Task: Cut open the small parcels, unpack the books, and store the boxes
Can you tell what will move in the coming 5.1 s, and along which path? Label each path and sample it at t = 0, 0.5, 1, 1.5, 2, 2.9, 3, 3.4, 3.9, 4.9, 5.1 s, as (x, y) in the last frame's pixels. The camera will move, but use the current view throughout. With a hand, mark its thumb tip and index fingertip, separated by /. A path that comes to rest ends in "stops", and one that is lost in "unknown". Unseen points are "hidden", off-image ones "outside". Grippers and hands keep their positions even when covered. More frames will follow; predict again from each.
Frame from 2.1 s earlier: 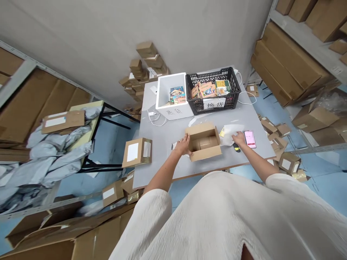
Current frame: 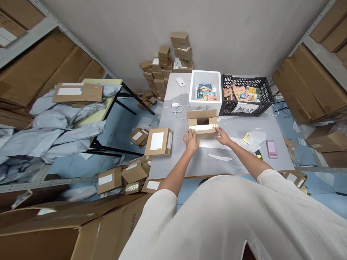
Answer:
translucent plastic wrapper: (255, 139) (255, 139) (251, 139) (248, 142) (250, 141) (223, 131) (220, 130) (206, 123) (204, 122) (204, 118) (204, 118)
left hand: (197, 140)/(196, 131) (219, 138)/(222, 133) (243, 148)/(246, 144) (246, 153)/(247, 149) (248, 147)/(249, 142) (219, 134)/(221, 132) (215, 133)/(217, 130) (204, 126)/(206, 123) (201, 124)/(202, 119) (225, 136)/(229, 132) (231, 143)/(234, 139)
right hand: (215, 138)/(214, 129) (240, 136)/(237, 131) (250, 147)/(254, 140) (253, 150)/(248, 146) (253, 143)/(248, 142) (227, 135)/(224, 128) (221, 133)/(219, 129) (210, 124)/(208, 124) (207, 122)/(205, 123) (240, 140)/(237, 137) (246, 146)/(245, 143)

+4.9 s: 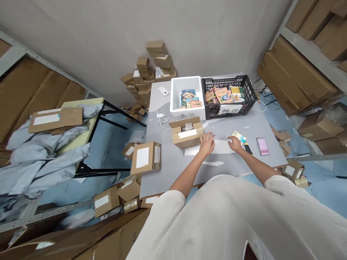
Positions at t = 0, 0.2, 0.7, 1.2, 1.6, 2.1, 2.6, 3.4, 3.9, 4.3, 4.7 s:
small yellow and blue book: (239, 138) (239, 138) (236, 137) (234, 136) (231, 146) (224, 148) (223, 144) (224, 144) (220, 145) (219, 142) (219, 126)
left hand: (212, 141)/(216, 136) (220, 147)/(223, 143) (230, 154)/(232, 150) (231, 151)/(233, 146) (226, 147)/(228, 146) (221, 148)/(219, 149) (224, 144)/(224, 147) (223, 145)/(223, 145) (216, 143)/(218, 146) (214, 142)/(215, 144) (215, 135)/(213, 127)
right hand: (230, 142)/(227, 139) (238, 147)/(237, 144) (239, 146)/(237, 144) (240, 142)/(239, 143) (234, 143)/(230, 142) (228, 149)/(228, 148) (226, 146)/(223, 147) (227, 147)/(224, 144) (229, 150)/(227, 147) (225, 149)/(227, 147) (225, 132)/(227, 130)

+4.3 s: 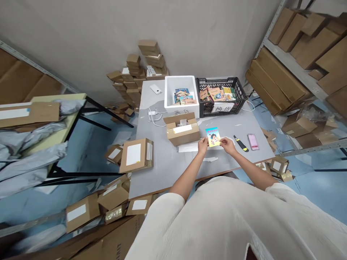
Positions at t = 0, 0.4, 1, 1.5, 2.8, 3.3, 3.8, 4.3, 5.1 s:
open cardboard box: (183, 129) (183, 129) (183, 129) (183, 129) (187, 131) (171, 136) (95, 169) (70, 191) (130, 161)
translucent plastic wrapper: (183, 123) (183, 123) (183, 123) (183, 123) (183, 123) (170, 130) (89, 161) (64, 190) hidden
small yellow and blue book: (213, 136) (213, 121) (210, 95) (206, 94) stops
left hand: (208, 136)/(209, 139) (209, 130)/(207, 123) (207, 104)/(208, 100) (209, 106)/(210, 100) (178, 143)/(176, 138) (165, 157)/(159, 153) (90, 199)/(77, 199) (71, 218)/(61, 210) (136, 174)/(131, 163)
right hand: (219, 143)/(221, 142) (219, 128)/(220, 126) (216, 102)/(213, 102) (212, 105)/(209, 103) (200, 139)/(200, 133) (192, 148)/(189, 139) (126, 175)/(123, 160) (98, 188)/(94, 175) (145, 170)/(146, 164)

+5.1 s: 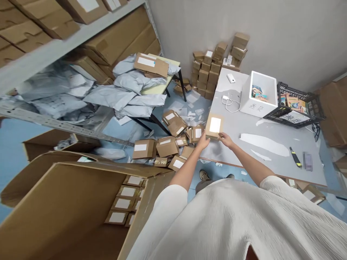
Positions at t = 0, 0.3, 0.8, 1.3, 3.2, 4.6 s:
taped cardboard parcel with white labels: (215, 126) (220, 128) (248, 135) (269, 143) (270, 147) (273, 142)
left hand: (210, 138)/(208, 129) (217, 141)/(214, 133) (242, 145)/(241, 137) (263, 155)/(262, 148) unknown
right hand: (218, 138)/(217, 134) (224, 138)/(223, 134) (253, 144)/(250, 140) (275, 153)/(271, 151) (281, 146)/(280, 142) (286, 144)/(284, 139)

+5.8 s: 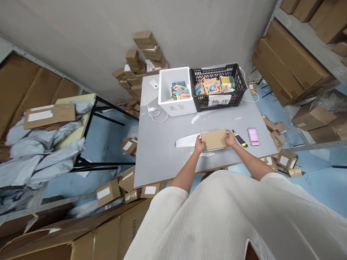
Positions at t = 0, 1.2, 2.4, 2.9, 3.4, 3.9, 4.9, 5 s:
taped cardboard parcel with white labels: (214, 139) (212, 137) (215, 132) (207, 131) (201, 135) (210, 137) stops
left hand: (206, 140)/(200, 135) (200, 139)/(197, 136) (210, 137)/(210, 129) (216, 135)/(211, 128) (191, 137)/(186, 132) (201, 141)/(198, 135) (207, 147)/(208, 139) (206, 148)/(207, 140)
right hand: (224, 137)/(226, 130) (227, 133)/(225, 135) (222, 131)/(224, 129) (223, 132)/(222, 134) (212, 136)/(213, 133) (224, 138)/(223, 133) (239, 143)/(239, 139) (239, 142)/(239, 138)

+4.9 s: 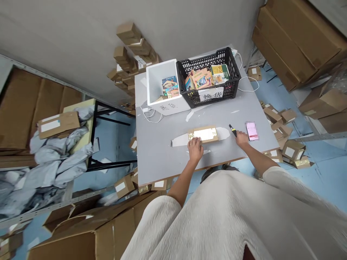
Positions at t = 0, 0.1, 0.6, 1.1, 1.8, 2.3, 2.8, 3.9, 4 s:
black and yellow utility knife: (234, 131) (234, 131) (209, 122) (199, 135) (200, 135) (217, 131) (228, 129) (223, 132) (226, 134)
left hand: (201, 146)/(201, 138) (200, 146)/(201, 138) (199, 147)/(201, 139) (197, 149)/(200, 140) (197, 150)/(200, 139) (197, 150)/(200, 139) (200, 147)/(201, 138) (210, 142)/(211, 135) (211, 142)/(211, 134)
right hand: (236, 138)/(236, 134) (236, 137)/(237, 133) (214, 125)/(213, 124) (203, 135)/(202, 133) (204, 136)/(204, 134) (221, 131)/(221, 132) (232, 131)/(231, 131) (226, 132)/(226, 134) (226, 135)/(229, 137)

